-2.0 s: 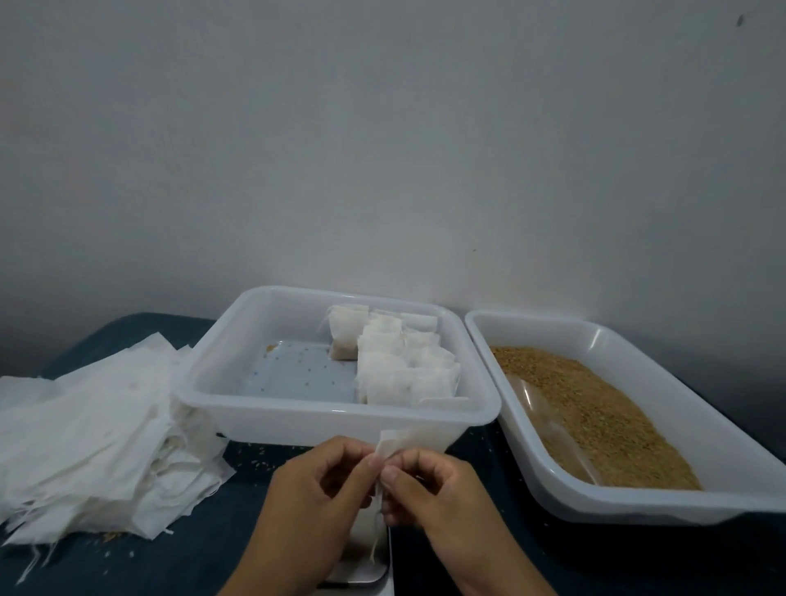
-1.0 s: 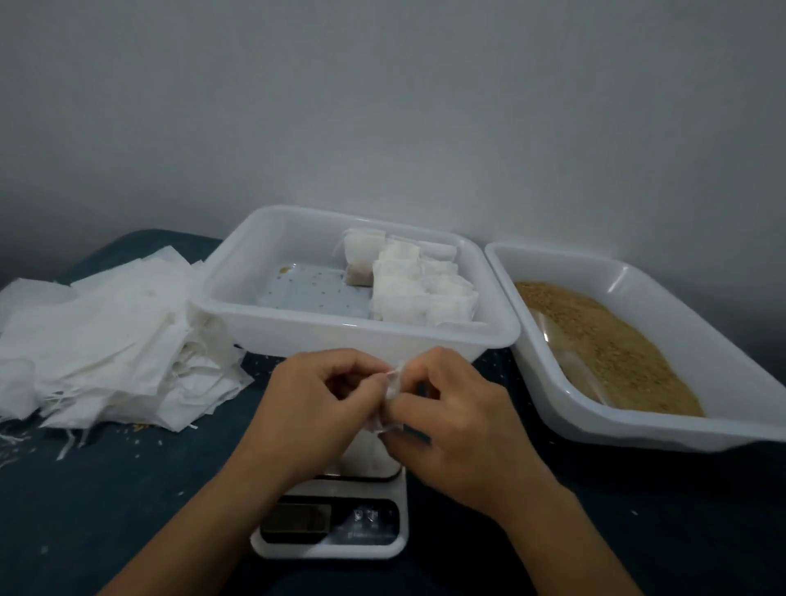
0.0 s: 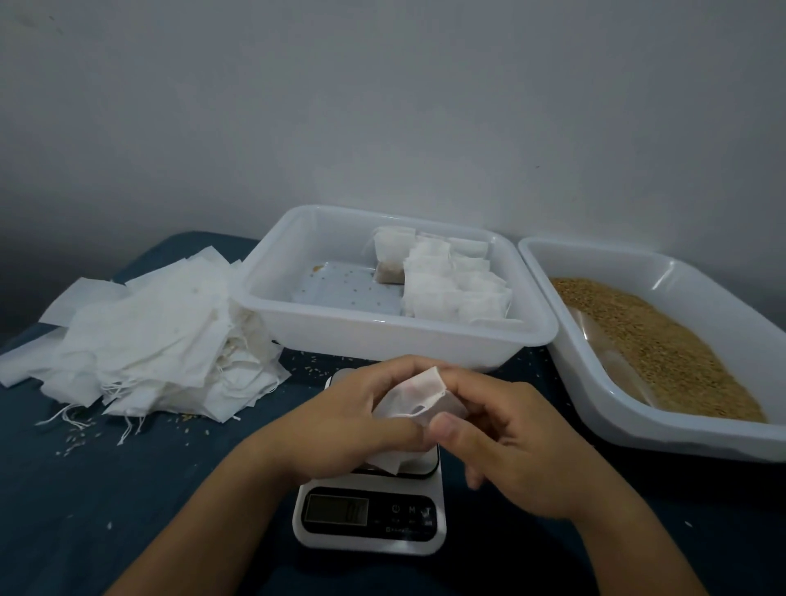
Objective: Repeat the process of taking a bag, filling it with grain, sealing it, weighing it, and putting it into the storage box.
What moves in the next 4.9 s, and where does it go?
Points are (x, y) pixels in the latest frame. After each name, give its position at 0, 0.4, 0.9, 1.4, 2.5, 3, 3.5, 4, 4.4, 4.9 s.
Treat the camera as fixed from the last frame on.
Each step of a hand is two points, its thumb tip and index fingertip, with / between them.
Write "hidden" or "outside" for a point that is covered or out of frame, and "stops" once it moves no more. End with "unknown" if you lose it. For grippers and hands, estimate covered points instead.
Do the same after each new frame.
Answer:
white drawstring filter bag: (408, 415) (408, 414) (449, 373) (468, 395) (440, 374) (388, 349) (394, 365) (399, 373) stops
clear plastic scoop: (610, 358) (610, 358) (614, 354) (631, 343) (646, 291) (521, 322) (501, 365) (496, 357) (501, 354) (499, 342)
left hand: (436, 427)/(456, 381) (455, 440)/(472, 409) (489, 401)/(473, 363) (503, 420)/(498, 398) (472, 396)/(462, 367) (423, 364)/(411, 343) (417, 382)/(400, 360) (426, 390)/(409, 367) (431, 396)/(412, 372) (428, 385)/(410, 367)
right hand: (430, 410)/(419, 409) (449, 394)/(430, 418) (613, 340)/(627, 334) (659, 343)/(702, 343) (664, 319)/(672, 357) (587, 358)/(569, 335) (580, 390)/(557, 365) (569, 368)/(544, 335) (574, 355)/(545, 316) (579, 335)/(542, 298)

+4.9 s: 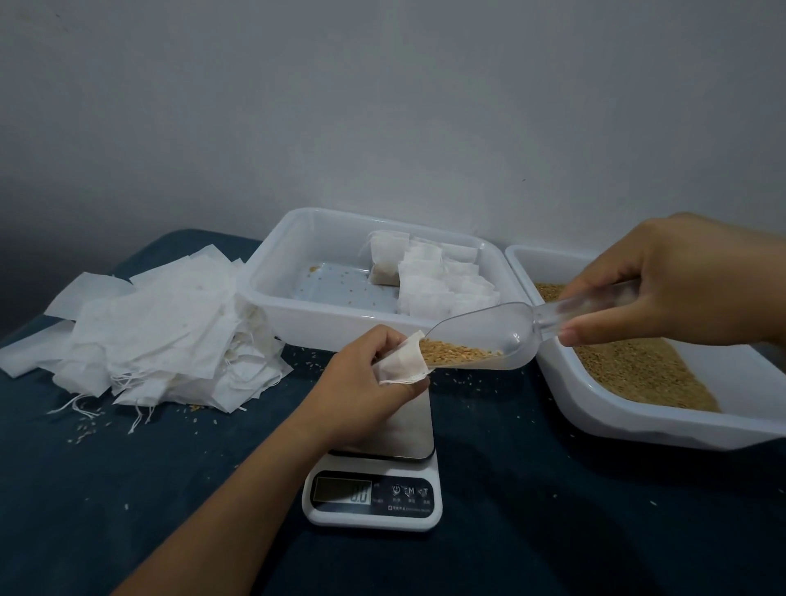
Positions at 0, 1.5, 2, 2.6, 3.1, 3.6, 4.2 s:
white drawstring filter bag: (400, 364) (400, 382) (433, 351) (425, 352) (440, 343) (521, 269) (583, 270)
clear plastic scoop: (497, 335) (415, 256) (486, 229) (591, 328) (589, 340) (586, 353) (586, 353)
left hand: (427, 378)/(412, 361) (434, 368)/(456, 369) (442, 376)/(446, 356) (434, 386)/(430, 356) (447, 377)/(442, 349) (513, 286)/(511, 270) (573, 273)/(573, 266)
right hand: (565, 329)/(534, 299) (425, 354)/(445, 350) (460, 326)/(484, 339) (603, 349)/(614, 349) (492, 308)/(480, 304) (557, 264)/(550, 276) (614, 269)/(603, 273)

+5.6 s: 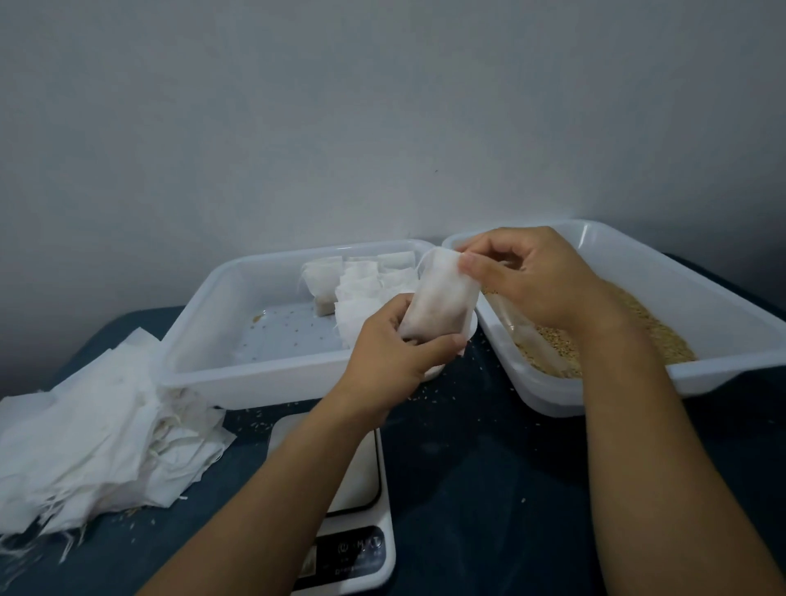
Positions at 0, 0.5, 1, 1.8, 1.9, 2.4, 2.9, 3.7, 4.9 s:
white drawstring filter bag: (441, 299) (450, 276) (493, 261) (386, 312) (376, 324) (321, 401) (327, 442) (341, 434) (316, 391)
left hand: (464, 338)/(443, 307) (448, 305)/(441, 287) (483, 278)/(489, 267) (409, 349)/(398, 315) (396, 361)/(381, 322) (315, 414)/(316, 379) (301, 436)/(291, 406) (264, 419)/(266, 410) (272, 391)/(302, 364)
right hand: (459, 258)/(455, 266) (483, 257)/(480, 265) (524, 240)/(513, 261) (411, 288)/(407, 283) (399, 300)/(398, 305) (348, 376)/(351, 382) (347, 412)/(346, 391) (389, 397)/(387, 402) (298, 348)/(310, 348)

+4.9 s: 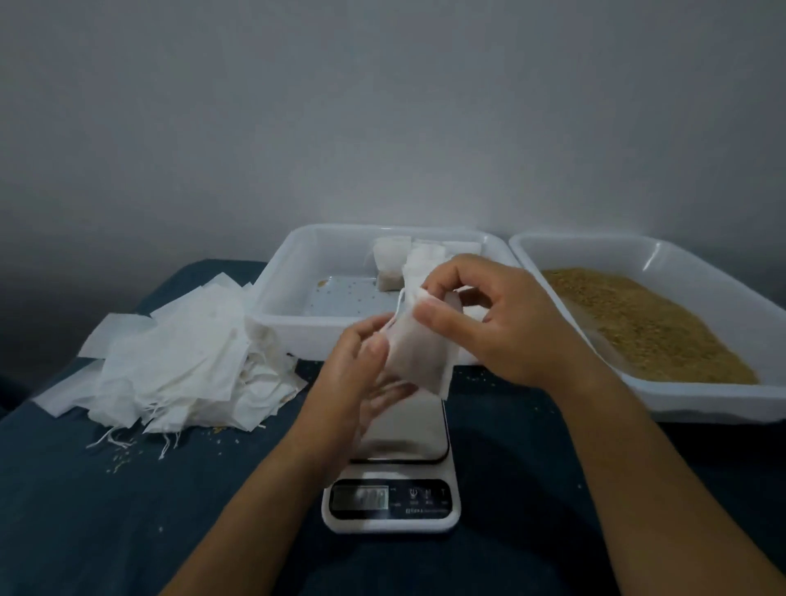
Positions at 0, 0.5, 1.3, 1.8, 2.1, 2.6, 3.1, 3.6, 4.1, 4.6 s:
white drawstring filter bag: (421, 345) (520, 256) (547, 256) (550, 260) (531, 275) (443, 279) (404, 364) (402, 396) (387, 266) (387, 266)
left hand: (388, 337)/(397, 323) (520, 271)/(513, 268) (556, 276)/(547, 272) (552, 273)/(548, 266) (562, 309)/(556, 294) (478, 311)/(469, 290) (373, 347)/(373, 356) (369, 382)/(364, 366) (323, 375)/(329, 362) (329, 375)/(332, 363)
right hand: (419, 302)/(427, 305) (557, 230)/(544, 250) (608, 224)/(582, 243) (611, 227)/(586, 246) (563, 232)/(558, 238) (470, 267)/(465, 270) (423, 343)/(417, 324) (417, 382)/(420, 344) (454, 368)/(448, 373) (448, 359)/(443, 369)

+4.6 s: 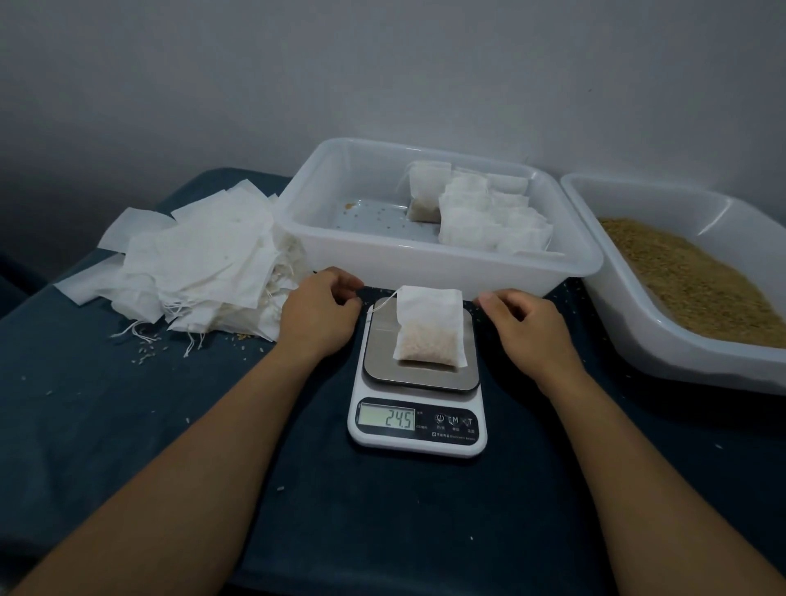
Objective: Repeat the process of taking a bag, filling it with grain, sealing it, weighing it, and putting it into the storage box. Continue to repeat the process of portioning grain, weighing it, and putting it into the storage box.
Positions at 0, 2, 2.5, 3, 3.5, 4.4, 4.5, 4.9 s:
white drawstring filter bag: hidden (194, 233) (182, 245) (303, 228) (456, 285) (454, 308) (455, 308) (440, 313)
right hand: (485, 295)/(477, 305) (254, 197)/(248, 184) (203, 253)/(208, 263) (353, 220)/(355, 228) (479, 284)/(469, 296) (465, 288)/(455, 301) (468, 286)/(457, 302) (462, 300)/(463, 322)

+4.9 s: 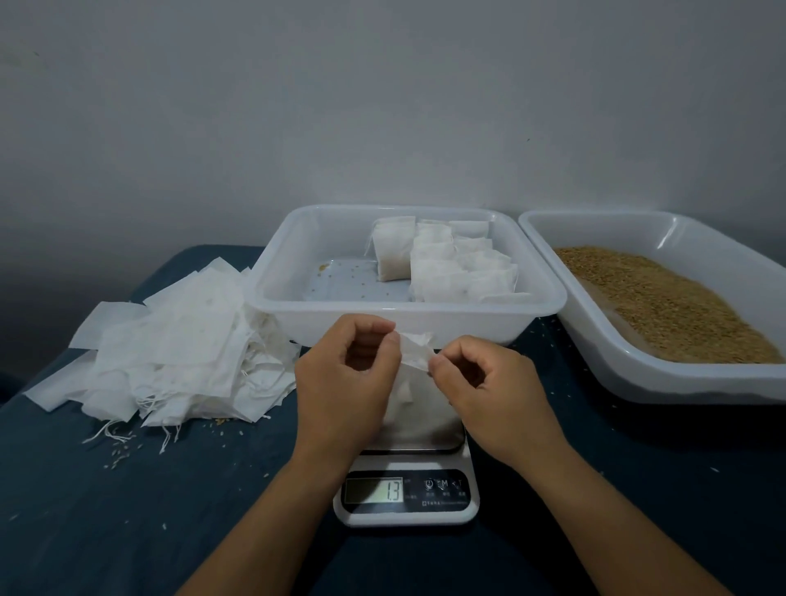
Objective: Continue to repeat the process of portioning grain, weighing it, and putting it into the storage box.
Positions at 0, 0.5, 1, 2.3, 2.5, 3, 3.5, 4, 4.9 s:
clear plastic scoop: (613, 315) (613, 315) (613, 315) (602, 298) (604, 298) (679, 290) (635, 312) (644, 256) (536, 342)
white drawstring filter bag: (411, 375) (412, 375) (417, 368) (441, 348) (441, 345) (450, 353) (469, 362) (458, 359) (430, 355)
left hand: (392, 336)/(396, 329) (400, 343)/(404, 338) (437, 371)/(444, 319) (478, 378)/(462, 345) (482, 365)/(471, 335) (484, 377)/(450, 362) (511, 389)/(468, 366) (497, 383)/(460, 362) (457, 372)/(439, 347)
right hand: (432, 358)/(436, 381) (418, 385)/(418, 364) (423, 369)/(421, 370) (609, 315)/(614, 308) (613, 315)/(625, 325) (711, 290)/(753, 273) (662, 313)/(687, 318) (665, 275)/(668, 307) (619, 350)/(584, 329)

